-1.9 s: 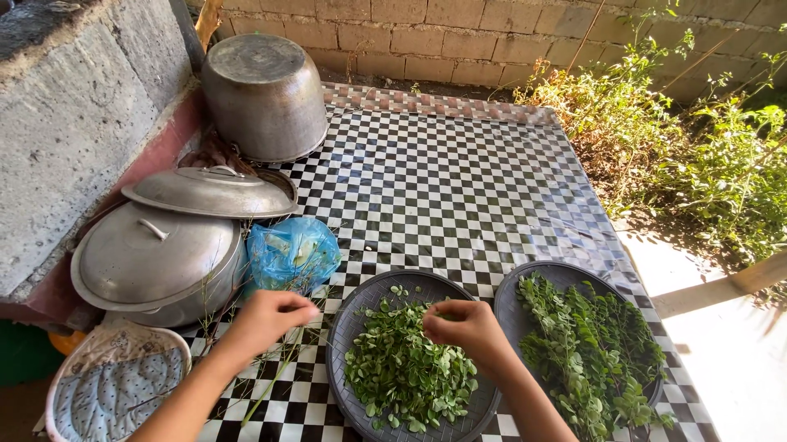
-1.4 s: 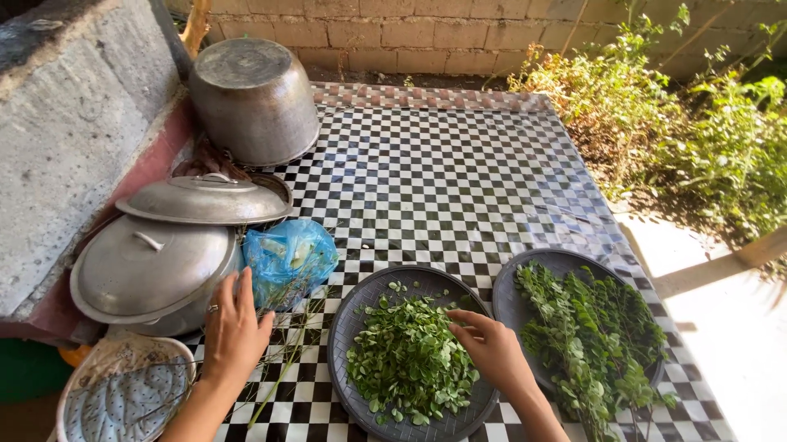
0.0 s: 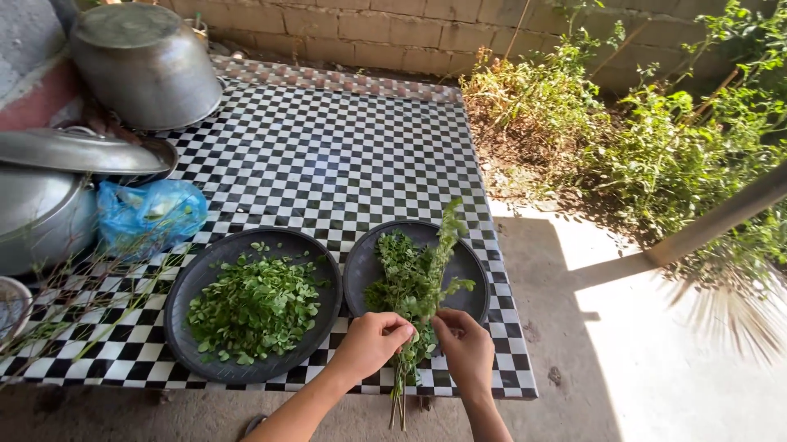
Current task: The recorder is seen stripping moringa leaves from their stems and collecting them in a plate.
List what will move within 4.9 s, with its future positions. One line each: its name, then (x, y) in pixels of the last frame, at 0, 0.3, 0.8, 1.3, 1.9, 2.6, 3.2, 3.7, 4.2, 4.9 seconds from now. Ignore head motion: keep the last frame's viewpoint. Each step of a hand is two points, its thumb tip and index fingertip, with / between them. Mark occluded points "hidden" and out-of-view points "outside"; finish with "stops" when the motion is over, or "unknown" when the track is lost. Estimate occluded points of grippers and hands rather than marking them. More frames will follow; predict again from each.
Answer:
single moringa sprig: (445, 255) (454, 239) (444, 204) (325, 203) (305, 237) (255, 268) (247, 300) (225, 307) (204, 322) (206, 306)
left hand: (412, 329)/(411, 334) (408, 323)/(410, 327) (413, 326)/(407, 312) (337, 284)/(343, 278) (252, 275)/(256, 279) (191, 263)/(199, 260) (205, 275)/(217, 272) (157, 281)/(161, 284) (150, 282)/(155, 282) (167, 284)/(165, 287)
right hand: (438, 320)/(443, 314) (443, 314)/(449, 307) (455, 298)/(455, 290) (362, 287)/(354, 287) (274, 276)/(277, 274) (311, 218)/(325, 207) (207, 268)/(213, 264) (259, 252)/(266, 250) (201, 292)/(202, 284) (248, 266)/(254, 267)

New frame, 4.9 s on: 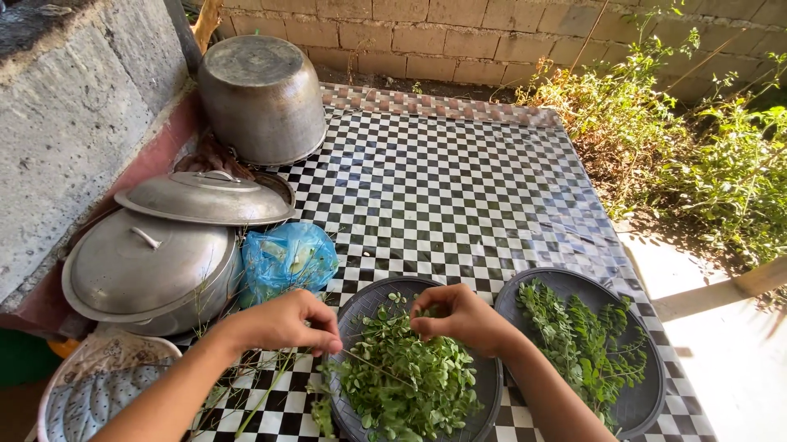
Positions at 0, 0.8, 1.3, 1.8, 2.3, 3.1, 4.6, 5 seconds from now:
single moringa sprig: (379, 374) (406, 263) (343, 236) (390, 264) (374, 248) (343, 284) (348, 335) (365, 334)
left hand: (338, 352)/(332, 353) (363, 315)/(367, 321) (313, 293)/(317, 294) (353, 319)/(354, 325) (363, 278)/(371, 276) (338, 316)/(333, 325) (327, 331)/(322, 328) (352, 345)/(348, 348)
right hand: (413, 327)/(413, 326) (373, 323)/(370, 320) (414, 336)/(415, 337) (388, 287)/(387, 281) (375, 281)/(375, 276) (438, 300)/(443, 284) (367, 342)/(361, 326) (380, 339)/(378, 337)

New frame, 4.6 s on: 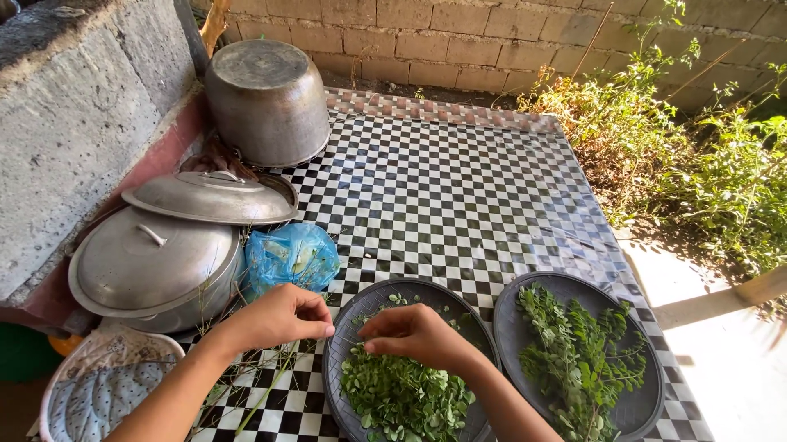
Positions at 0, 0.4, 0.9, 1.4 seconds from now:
single moringa sprig: (352, 338) (368, 338) (389, 316) (379, 307)
left hand: (331, 334)/(326, 330) (355, 348)/(351, 351) (365, 320)/(361, 327) (351, 309)/(347, 314)
right hand: (370, 345)/(364, 329) (383, 343)/(381, 340) (377, 339)/(373, 323) (409, 336)/(410, 329)

